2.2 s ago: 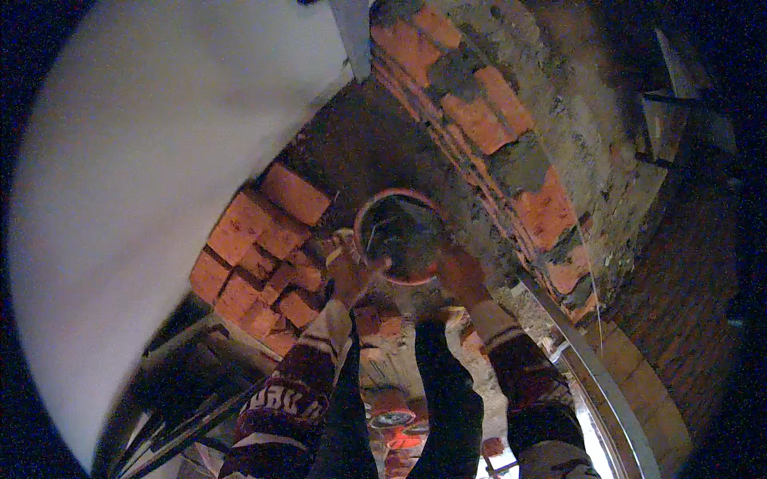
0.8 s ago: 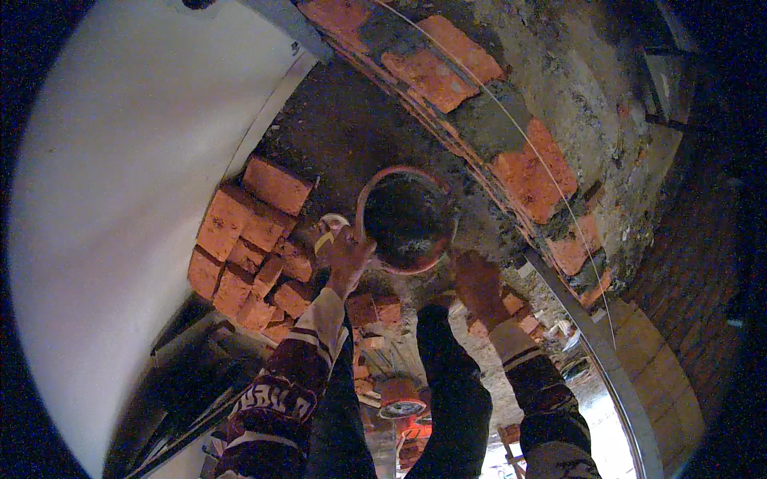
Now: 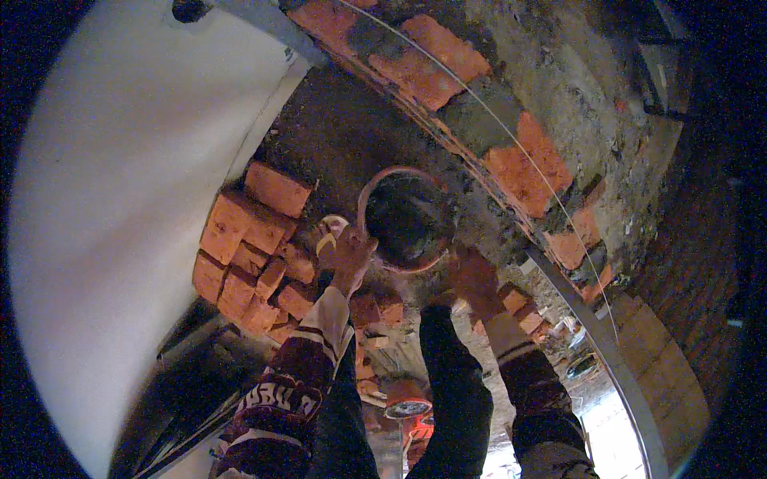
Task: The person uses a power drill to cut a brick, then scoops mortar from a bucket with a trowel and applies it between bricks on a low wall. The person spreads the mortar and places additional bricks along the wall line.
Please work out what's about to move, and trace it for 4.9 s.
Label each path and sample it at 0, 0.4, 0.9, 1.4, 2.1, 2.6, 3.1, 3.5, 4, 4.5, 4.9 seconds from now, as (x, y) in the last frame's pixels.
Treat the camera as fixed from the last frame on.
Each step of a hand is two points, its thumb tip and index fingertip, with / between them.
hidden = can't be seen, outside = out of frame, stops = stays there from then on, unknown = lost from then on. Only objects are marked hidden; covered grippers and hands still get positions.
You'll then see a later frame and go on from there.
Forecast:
orange mortar bucket: (406, 219) (407, 220) (377, 219) (377, 219) (377, 219) (377, 219) (377, 219) (377, 219) (383, 212) (392, 215) (396, 217)
trowel with yellow handle: (451, 242) (406, 245) (408, 245) (451, 3) (435, 267) (339, 86) (379, 53) (431, 186) (377, 197) (421, 241) (428, 250)
left hand: (377, 239)/(365, 232) (369, 242)/(362, 236) (342, 227)/(338, 224) (330, 285)/(324, 275) (345, 272)/(338, 264) (354, 381)/(342, 369) (357, 385)/(343, 374) (354, 352)/(341, 340) (357, 224)/(352, 227) (374, 235)/(365, 236) (376, 245)/(363, 242)
right hand: (451, 263)/(456, 239) (412, 266)/(415, 262) (433, 283)/(432, 277) (522, 96)/(508, 68) (442, 295)/(456, 261) (358, 129)/(377, 120) (389, 115)/(397, 110) (446, 221)/(446, 218) (403, 218)/(405, 208) (427, 257)/(431, 248) (426, 277)/(426, 257)

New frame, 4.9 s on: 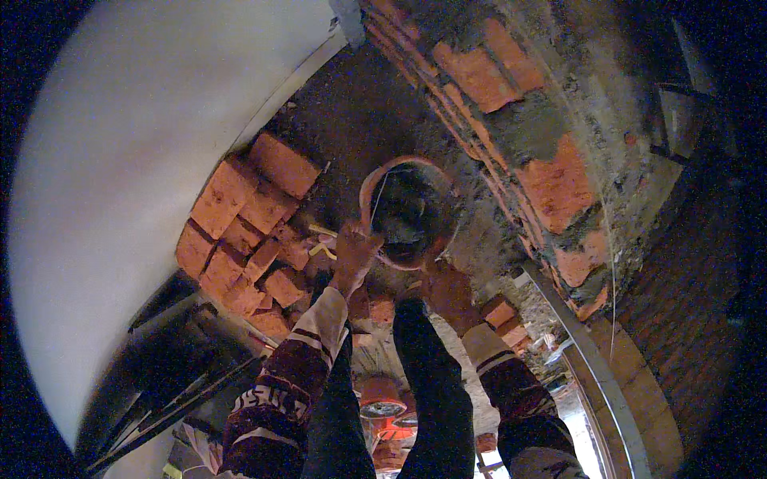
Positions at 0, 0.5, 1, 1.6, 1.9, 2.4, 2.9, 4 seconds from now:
trowel with yellow handle: (431, 250) (412, 240) (462, 221) (411, 253) (425, 254) (405, 243) (413, 239) (414, 238)
left hand: (379, 238)/(366, 234) (389, 240)/(375, 230) (393, 245)/(378, 238) (394, 248)/(380, 240) (381, 241)/(367, 229) (399, 235)/(383, 221) (395, 237)/(379, 225) (383, 239)/(366, 224)
right hand: (426, 278)/(428, 258) (419, 268)/(419, 252) (469, 256)/(466, 239) (412, 283)/(406, 268) (441, 254)/(426, 263) (417, 268)/(422, 262) (425, 278)/(429, 275) (431, 275)/(433, 256)

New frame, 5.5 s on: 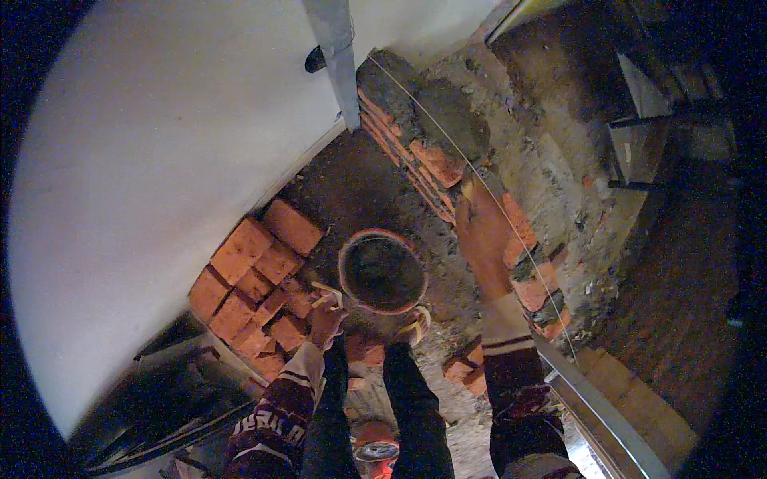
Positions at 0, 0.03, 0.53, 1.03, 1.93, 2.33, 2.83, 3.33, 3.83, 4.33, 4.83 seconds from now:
orange mortar bucket: (382, 272) (382, 272) (382, 272) (394, 272) (400, 276) (397, 279) (378, 287) (360, 312) (363, 297) (320, 316) (308, 320)
trowel with yellow handle: (455, 132) (455, 134) (409, 287) (419, 280) (411, 292) (385, 298) (437, 251) (467, 201) (488, 307) (474, 178) (495, 177)
left hand: (347, 309)/(343, 307) (347, 310)/(342, 309) (351, 285)/(346, 278) (365, 283)/(355, 275) (372, 288)/(364, 280) (364, 290)/(360, 287) (342, 306)/(343, 310) (327, 332)/(325, 333) (325, 332)/(313, 324) (287, 351)/(279, 344) (292, 369)/(289, 367)
right hand: (463, 201)/(476, 174) (464, 203)/(477, 177) (423, 311)/(426, 301) (434, 304)/(434, 294) (423, 315)/(427, 306) (392, 329)/(391, 317) (452, 299)/(450, 291) (478, 260)/(490, 241) (485, 331)/(491, 315) (486, 213)/(486, 203) (510, 232)/(511, 207)

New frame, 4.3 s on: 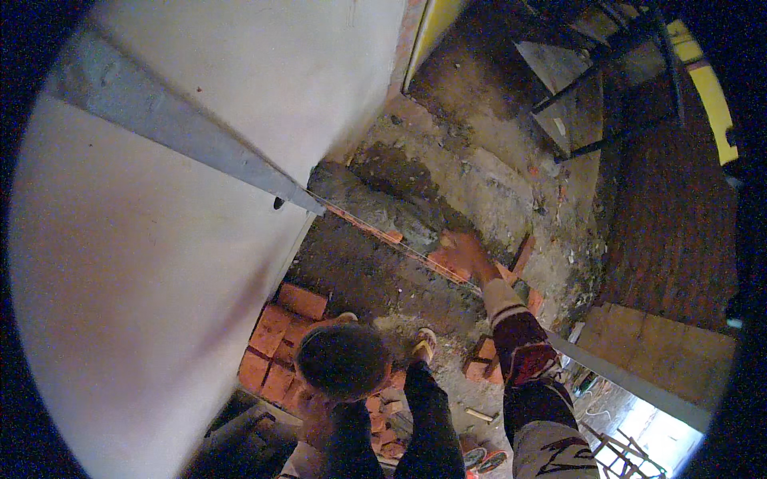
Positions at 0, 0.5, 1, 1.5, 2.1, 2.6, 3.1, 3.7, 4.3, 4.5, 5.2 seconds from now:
orange mortar bucket: (343, 359) (335, 365) (421, 365) (429, 385) (420, 386) (435, 381) (427, 389) (442, 381) (439, 378) (433, 384) (406, 371)
trowel with yellow handle: (422, 223) (434, 220) (357, 188) (385, 198) (434, 225) (460, 235) (471, 225) (401, 227) (373, 143) (341, 176) (481, 229)
left hand: (327, 391)/(320, 389) (334, 403)/(332, 402) (417, 409)/(417, 411) (438, 423)/(439, 427) (429, 423)/(424, 425) (439, 419)/(436, 422) (437, 423)/(438, 425) (453, 415)/(452, 419) (451, 413)/(446, 416) (443, 419)/(437, 422) (407, 408)/(404, 406)
right hand: (439, 246)/(439, 237) (457, 257)/(454, 237) (380, 198)/(385, 193) (398, 198)/(407, 196) (457, 230)/(460, 224) (486, 238)/(484, 231) (511, 241)/(505, 227) (420, 224)/(424, 215) (394, 159)/(392, 150) (363, 196)/(363, 185) (500, 285)/(495, 257)

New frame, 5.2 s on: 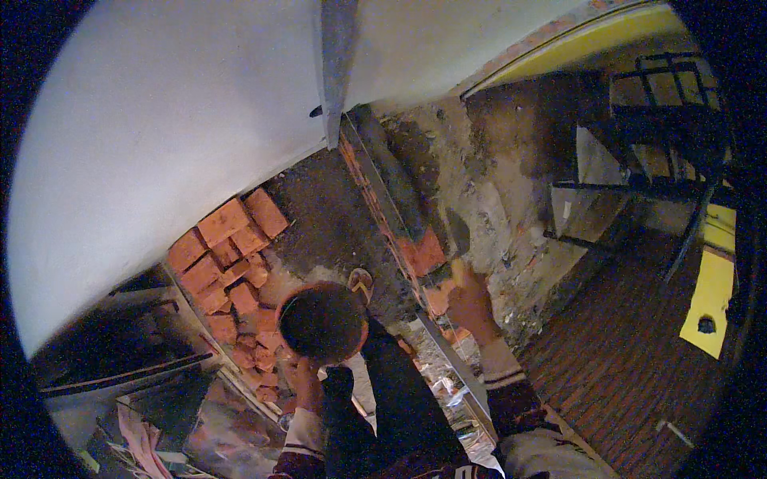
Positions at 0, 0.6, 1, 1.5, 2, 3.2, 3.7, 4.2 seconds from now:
orange mortar bucket: (322, 323) (281, 311) (276, 351) (293, 376) (314, 339) (258, 357) (255, 373) (275, 369)
trowel with yellow handle: (457, 237) (378, 299) (425, 229) (413, 214) (426, 246) (280, 349) (279, 381) (292, 387)
left hand: (307, 356)/(305, 354) (265, 347)/(258, 343) (259, 381)/(253, 378) (279, 409)/(272, 402) (295, 379)/(288, 374) (227, 370)/(220, 370) (231, 391)/(226, 386) (250, 382)/(245, 377)
right hand: (446, 291)/(454, 266) (378, 327)/(385, 318) (427, 279)/(436, 261) (426, 235)/(435, 233) (438, 271)/(444, 264) (308, 373)/(306, 359) (308, 402)/(300, 385) (304, 403)/(305, 394)

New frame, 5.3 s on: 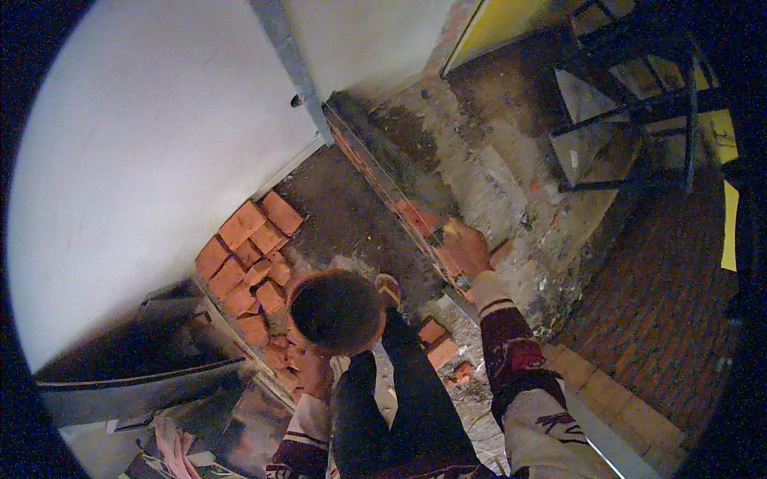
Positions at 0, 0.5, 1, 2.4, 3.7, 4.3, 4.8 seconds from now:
orange mortar bucket: (337, 311) (339, 318) (308, 301) (300, 340) (343, 311) (322, 305) (319, 347)
trowel with yellow handle: (434, 200) (422, 288) (338, 300) (312, 368) (347, 341) (443, 230) (479, 262)
left hand: (322, 342)/(315, 332) (321, 349)/(314, 341) (281, 320)/(273, 317) (261, 345)/(260, 350) (295, 312)/(290, 311) (295, 331)/(286, 327) (295, 364)/(290, 363)
right hand: (446, 236)/(447, 227) (438, 308)/(440, 291) (352, 323)/(347, 302) (333, 387)/(324, 381) (372, 373)/(366, 366) (454, 272)/(453, 264) (479, 289)/(488, 277)

